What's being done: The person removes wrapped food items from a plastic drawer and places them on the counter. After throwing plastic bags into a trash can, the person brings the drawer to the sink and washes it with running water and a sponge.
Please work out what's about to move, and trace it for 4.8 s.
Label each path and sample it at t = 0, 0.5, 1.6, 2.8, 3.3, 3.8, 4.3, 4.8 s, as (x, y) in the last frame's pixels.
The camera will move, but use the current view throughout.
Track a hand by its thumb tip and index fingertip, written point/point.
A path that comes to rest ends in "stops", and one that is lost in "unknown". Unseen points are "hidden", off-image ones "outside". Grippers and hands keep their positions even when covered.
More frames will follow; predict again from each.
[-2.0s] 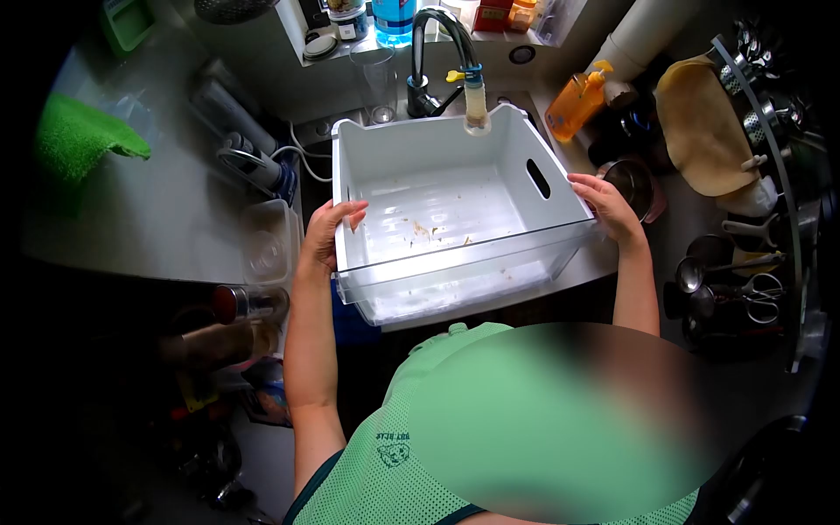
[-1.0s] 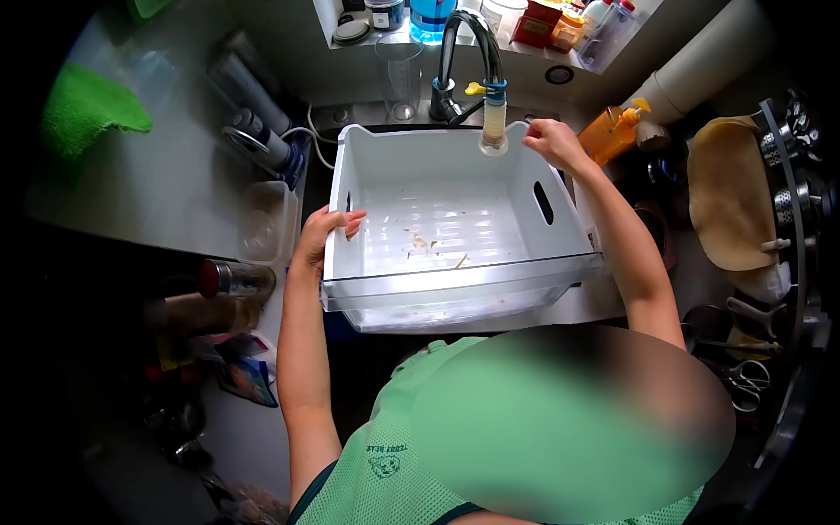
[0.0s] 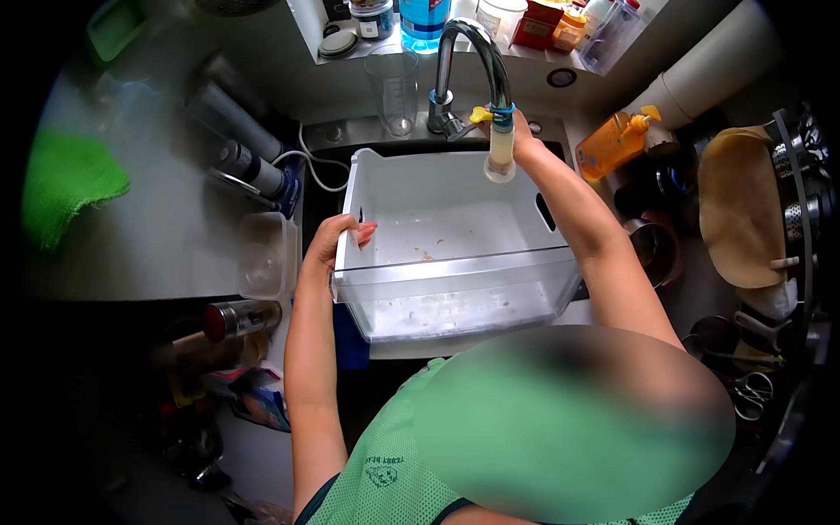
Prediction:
white plastic drawer with clear front: (453, 249) (454, 248) (458, 249) (472, 256) (475, 264) (477, 257) (487, 238) (487, 234)
left hand: (356, 226)/(366, 226) (356, 219)/(365, 219) (359, 215)/(368, 216) (353, 219)/(371, 225) (357, 213)/(381, 225) (356, 214)/(374, 214) (372, 218)/(390, 220) (381, 228)/(398, 232)
right hand: (478, 121)/(481, 117) (476, 121)/(481, 118) (524, 146)/(533, 138) (599, 241)/(606, 241) (612, 185)/(600, 180) (603, 121)/(588, 121) (574, 77)/(567, 86) (559, 58)/(557, 69)

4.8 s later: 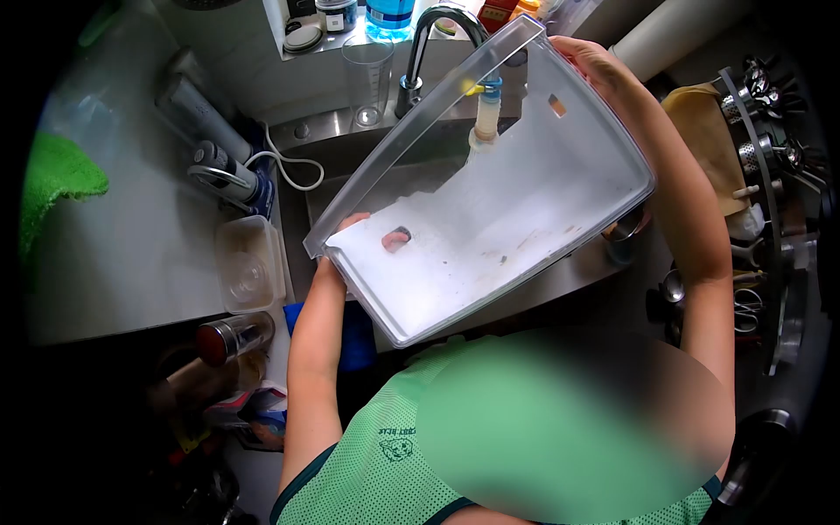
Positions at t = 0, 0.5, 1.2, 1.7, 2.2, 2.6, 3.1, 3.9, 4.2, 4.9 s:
white plastic drawer with clear front: (486, 199) (482, 230) (471, 250) (466, 242) (472, 241) (495, 241) (504, 223) (499, 191) (508, 201) (476, 239)
left hand: (372, 214)/(387, 216) (347, 230)/(359, 226) (340, 251)/(339, 236) (350, 257)/(340, 234) (338, 254)/(341, 231) (355, 227)/(374, 223) (355, 213)/(378, 211) (383, 223)/(405, 228) (376, 223)/(396, 225) (338, 230)/(353, 229)
right hand: (541, 37)/(537, 47) (586, 87)/(568, 90) (580, 190)/(567, 186) (567, 197)/(557, 190) (577, 206)/(576, 203) (624, 178)/(610, 156) (628, 74)/(593, 84) outside/(538, 17) (575, 10)/(557, 23) (616, 160)/(586, 153)

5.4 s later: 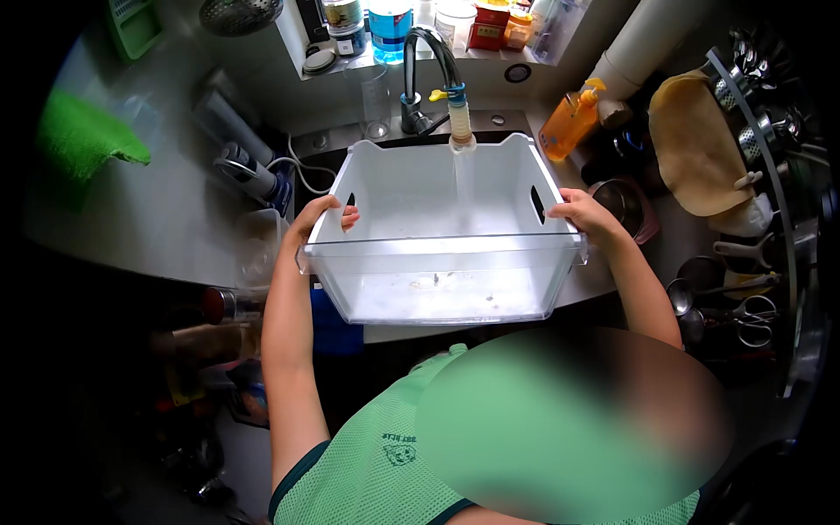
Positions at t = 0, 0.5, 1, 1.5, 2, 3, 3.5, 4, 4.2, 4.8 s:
white plastic drawer with clear front: (444, 234) (446, 238) (443, 247) (459, 255) (459, 242) (451, 214) (451, 206) (446, 207) (442, 206) (426, 188)
tan scrubbing sponge: (604, 223) (604, 223) (604, 223) (604, 223) (604, 223) (604, 223) (602, 216) (526, 163) (472, 178) (450, 259)
left hand: (336, 204)/(351, 209) (321, 181)/(337, 186) (520, 234)/(500, 213) (426, 181)/(433, 194) (392, 172)/(402, 182) (431, 251)/(421, 229) (443, 241)/(416, 236) (440, 246)/(416, 233) (433, 252)/(418, 231) (424, 260)/(422, 241)
right hand: (548, 212)/(544, 207) (546, 214)/(543, 207) (543, 209)/(543, 200) (538, 221)/(542, 205) (522, 224)/(529, 202) (469, 248)/(479, 226) (594, 220)/(608, 204) (531, 164)/(530, 151) (472, 168)/(470, 167) (445, 260)/(447, 256)

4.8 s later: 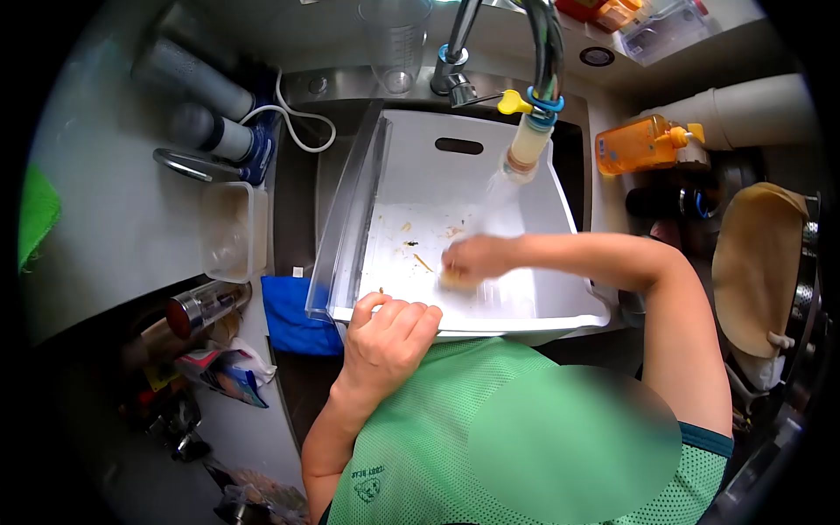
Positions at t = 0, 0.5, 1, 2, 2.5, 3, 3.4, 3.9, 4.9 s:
white plastic drawer with clear front: (453, 226) (447, 227) (443, 229) (443, 226) (442, 225) (443, 235) (445, 252) (439, 259) (439, 235)
tan scrubbing sponge: (457, 276) (398, 296) (385, 281) (401, 203) (391, 238) (474, 191) (462, 290) (422, 269) (474, 223)
right hand: (451, 279)/(454, 270) (411, 312)/(404, 309) (400, 290)/(389, 287) (401, 222)/(394, 217) (403, 255)/(394, 248) (479, 181)/(470, 182) (472, 298)/(466, 294) (426, 293)/(422, 287) (472, 226)/(469, 217)

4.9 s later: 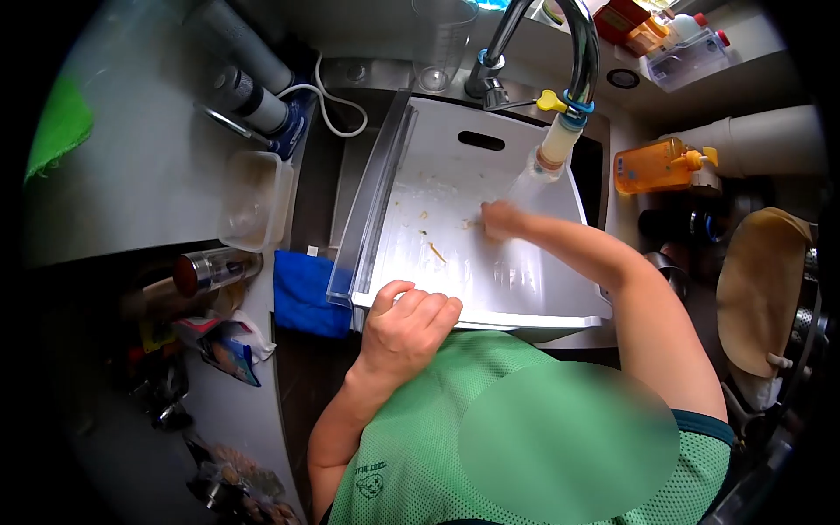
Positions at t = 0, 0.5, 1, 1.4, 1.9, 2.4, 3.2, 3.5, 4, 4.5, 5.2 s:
white plastic drawer with clear front: (466, 220) (476, 226) (477, 234) (478, 244) (472, 253) (478, 255) (477, 241) (478, 243) (498, 271) (494, 247) (478, 269)
tan scrubbing sponge: (491, 226) (528, 213) (566, 200) (564, 204) (534, 200) hidden hidden hidden (566, 206) (591, 192) (558, 210)
left hand: (445, 320)/(453, 308) (451, 315)/(454, 303) (452, 301)/(455, 289) (398, 281)/(377, 264) (461, 281)/(430, 246) (510, 167)/(498, 125) (509, 109)/(479, 78) (496, 108)/(462, 79) (433, 217)/(408, 189) (416, 317)/(374, 300) (464, 317)/(413, 280)
right hand: (489, 229)/(487, 219) (554, 175)/(572, 165) (569, 219)/(568, 216) (555, 213)/(556, 210) (525, 215)/(521, 210) (533, 236)/(525, 229) (530, 231)/(521, 225) (536, 225)/(527, 220) (566, 223)/(559, 218) (587, 207)/(582, 191) (551, 222)/(542, 212)

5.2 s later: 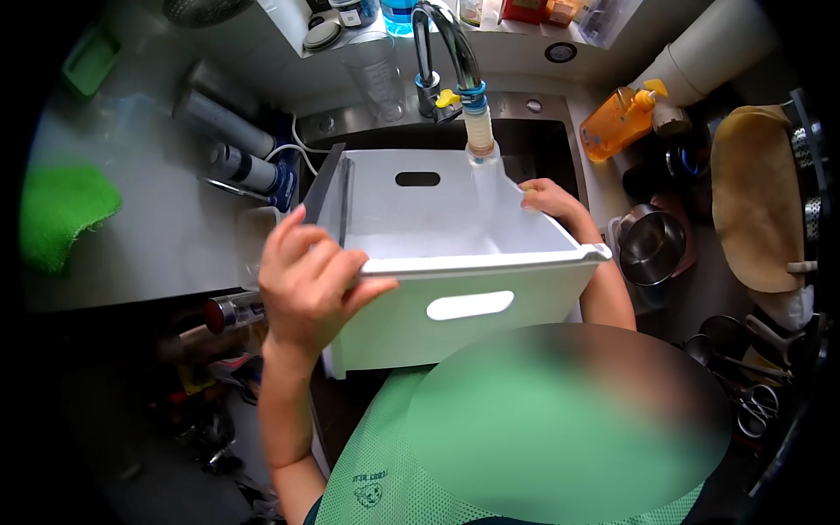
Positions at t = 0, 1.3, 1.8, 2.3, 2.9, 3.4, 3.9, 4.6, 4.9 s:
white plastic drawer with clear front: (446, 260) (446, 258) (447, 239) (443, 234) (420, 230) (412, 220) stops
tan scrubbing sponge: (529, 194) hidden (544, 175) (542, 178) (486, 196) (425, 231) (479, 204) (382, 263) (379, 241)
left hand: (399, 285)/(352, 262) (380, 193)/(335, 173) (407, 316)/(358, 306) (429, 326)/(409, 318) (427, 322)/(404, 321) (407, 311)/(403, 322) (406, 312)/(402, 322) (423, 318)/(405, 320) (423, 318)/(405, 318)
right hand: (524, 207)/(516, 201) (526, 200)/(521, 198) (542, 184)/(539, 168) (541, 186)/(540, 169) (469, 184)/(476, 188) (437, 241)/(428, 236) (466, 217)/(466, 222) (398, 267)/(383, 261) (386, 262)/(368, 253)

